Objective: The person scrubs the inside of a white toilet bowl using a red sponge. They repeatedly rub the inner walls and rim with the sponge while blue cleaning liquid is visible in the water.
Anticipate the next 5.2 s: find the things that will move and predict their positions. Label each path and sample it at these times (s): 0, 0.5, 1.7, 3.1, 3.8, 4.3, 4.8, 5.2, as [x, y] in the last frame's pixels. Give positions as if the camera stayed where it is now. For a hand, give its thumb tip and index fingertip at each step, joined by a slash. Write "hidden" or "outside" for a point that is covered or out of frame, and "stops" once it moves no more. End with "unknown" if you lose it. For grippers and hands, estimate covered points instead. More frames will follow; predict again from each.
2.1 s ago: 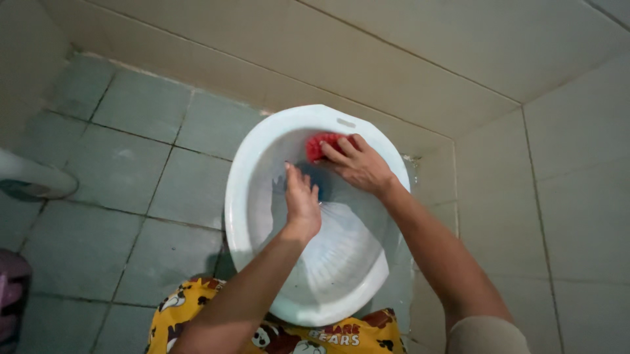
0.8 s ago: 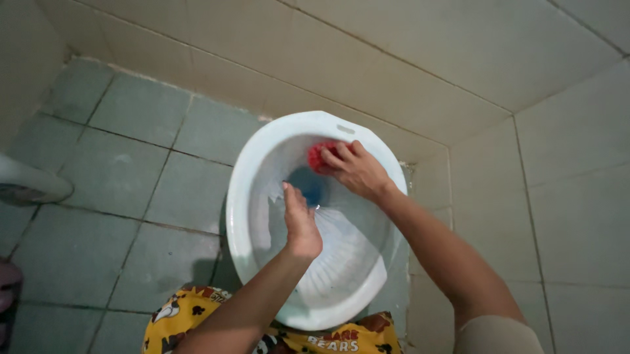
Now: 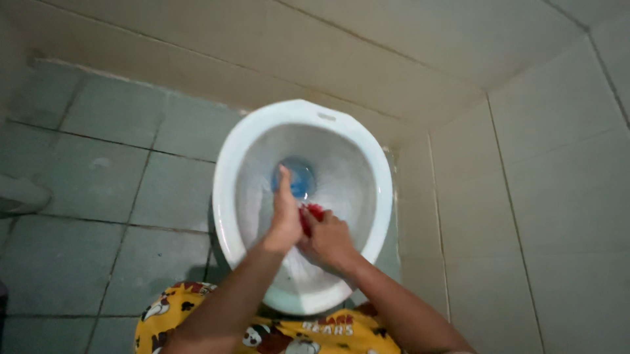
red sponge: [312, 218] [274, 196] [294, 153] [334, 206] [319, 160] [287, 153] [304, 152] [328, 180]
left hand: [280, 172]/[295, 176] [249, 150]/[271, 148] [246, 147]/[269, 136] [304, 183]/[318, 192] [279, 172]/[292, 171] [257, 167]/[269, 160] [265, 165]/[277, 160] [266, 164]/[282, 159]
right hand: [297, 237]/[307, 207] [269, 195]/[278, 195] [312, 143]/[294, 143] [336, 219]/[327, 204] [331, 176]/[318, 169] [308, 171]/[302, 162] [319, 167]/[303, 160] [337, 189]/[321, 179]

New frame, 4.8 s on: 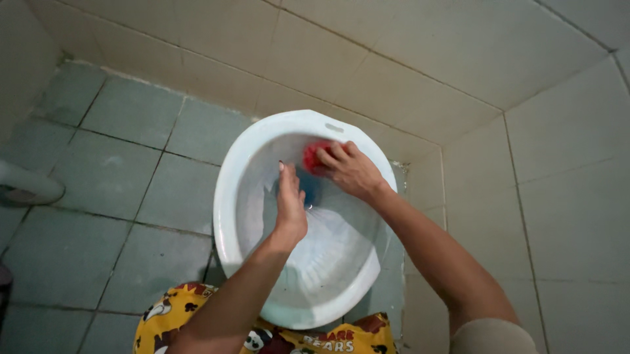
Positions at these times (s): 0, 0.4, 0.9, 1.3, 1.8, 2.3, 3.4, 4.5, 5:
red sponge: [318, 157] [340, 186] [332, 222] [298, 240] [282, 196] [288, 168] [283, 189] [331, 169] [293, 149]
left hand: [280, 168]/[291, 164] [281, 167]/[296, 163] [282, 165]/[296, 162] [266, 158]/[286, 152] [258, 155]/[276, 145] [253, 156]/[271, 142] [255, 156]/[274, 143] [296, 171]/[304, 167] [267, 171]/[273, 162]
right hand: [332, 173]/[317, 165] [349, 195]/[333, 185] [331, 242]/[330, 215] [294, 257]/[302, 220] [269, 210]/[282, 191] [297, 158]/[282, 160] [277, 192]/[282, 187] [342, 182]/[328, 175] [307, 160]/[289, 160]

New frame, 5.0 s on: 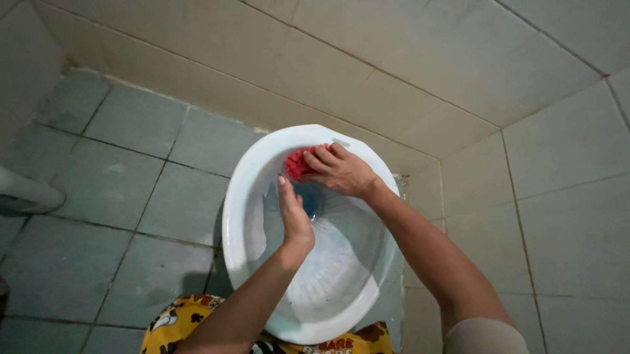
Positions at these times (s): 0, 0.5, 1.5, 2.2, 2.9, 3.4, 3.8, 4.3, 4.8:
red sponge: [305, 162] [338, 177] [294, 263] [296, 181] [295, 181] [293, 266] [338, 247] [351, 198] [337, 176]
left hand: [280, 183]/[284, 174] [294, 185]/[300, 179] [278, 166]/[294, 162] [267, 163]/[284, 152] [268, 162]/[287, 152] [290, 169]/[305, 162] [302, 176]/[317, 174] [323, 189]/[326, 182] [318, 187]/[322, 183]
right hand: [319, 174]/[302, 173] [351, 191]/[337, 184] [293, 279]/[297, 238] [294, 181]/[301, 174] [286, 184]/[299, 171] [288, 282]/[293, 242] [339, 272]/[334, 239] [362, 212]/[346, 193] [350, 192]/[334, 178]

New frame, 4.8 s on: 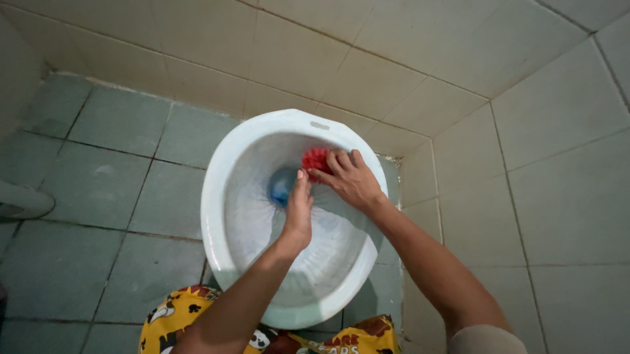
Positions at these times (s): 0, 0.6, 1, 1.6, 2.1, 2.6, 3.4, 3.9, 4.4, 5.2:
red sponge: [317, 163] [321, 226] [285, 253] [272, 182] [287, 164] [273, 195] [320, 231] [331, 168] [342, 190] [274, 239]
left hand: [298, 176]/[304, 171] [286, 171]/[300, 167] [259, 157]/[275, 149] [237, 156]/[258, 141] [236, 157]/[254, 144] [246, 155]/[261, 143] [293, 172]/[300, 165] [305, 179]/[311, 173] [303, 177]/[318, 174] [249, 154]/[268, 142]
right hand: [331, 178]/[314, 165] [330, 247]/[320, 213] [288, 278]/[296, 229] [254, 201]/[280, 169] [275, 167]/[306, 159] [256, 215]/[276, 185] [323, 255]/[325, 220] [338, 181]/[328, 165] [352, 201]/[341, 180] [275, 257]/[282, 222]

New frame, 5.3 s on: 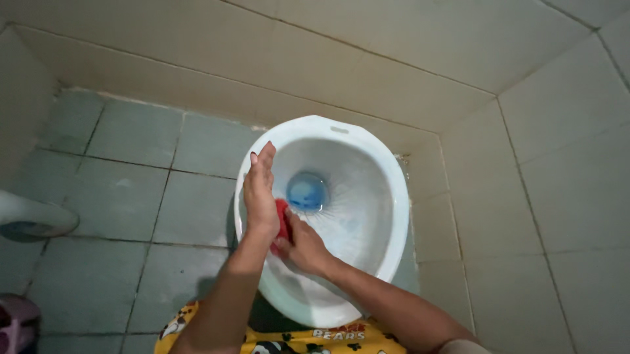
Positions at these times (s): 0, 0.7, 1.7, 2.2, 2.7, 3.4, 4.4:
red sponge: [282, 225] [294, 175] [307, 240] [340, 186] [329, 165] [303, 237] [296, 173]
left hand: [250, 158]/[269, 144] [241, 155]/[261, 143] [282, 165]/[296, 156] [296, 167]/[306, 159] [298, 168]/[307, 164] [263, 157]/[279, 146] [251, 157]/[269, 144]
right hand: [277, 240]/[287, 205] [292, 168]/[300, 165] [309, 263]/[310, 224] [347, 194]/[338, 181] [335, 178]/[328, 167] [304, 258]/[313, 224] [303, 163]/[288, 173]

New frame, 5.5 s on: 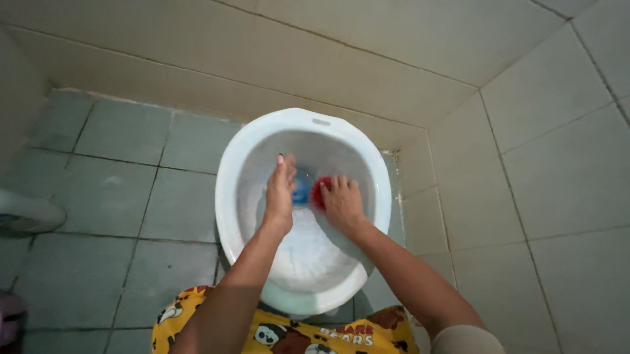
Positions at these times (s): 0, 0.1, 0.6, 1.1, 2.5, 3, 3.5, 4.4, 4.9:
red sponge: [322, 194] [323, 186] [321, 178] [302, 218] [301, 155] [286, 167] [289, 220] [309, 162] [324, 188]
left hand: [279, 160]/[290, 157] [283, 162]/[294, 159] [286, 163]/[297, 162] [263, 154]/[279, 150] [234, 150]/[251, 137] [238, 152]/[256, 139] [256, 154]/[270, 142] [270, 160]/[285, 154] [273, 160]/[288, 154]
right hand: [327, 203]/[325, 185] [329, 193]/[326, 176] [330, 188]/[324, 174] [305, 237]/[314, 203] [304, 145]/[293, 149] [280, 162]/[270, 168] [286, 241]/[295, 204] [318, 173]/[306, 158] [333, 198]/[326, 180]

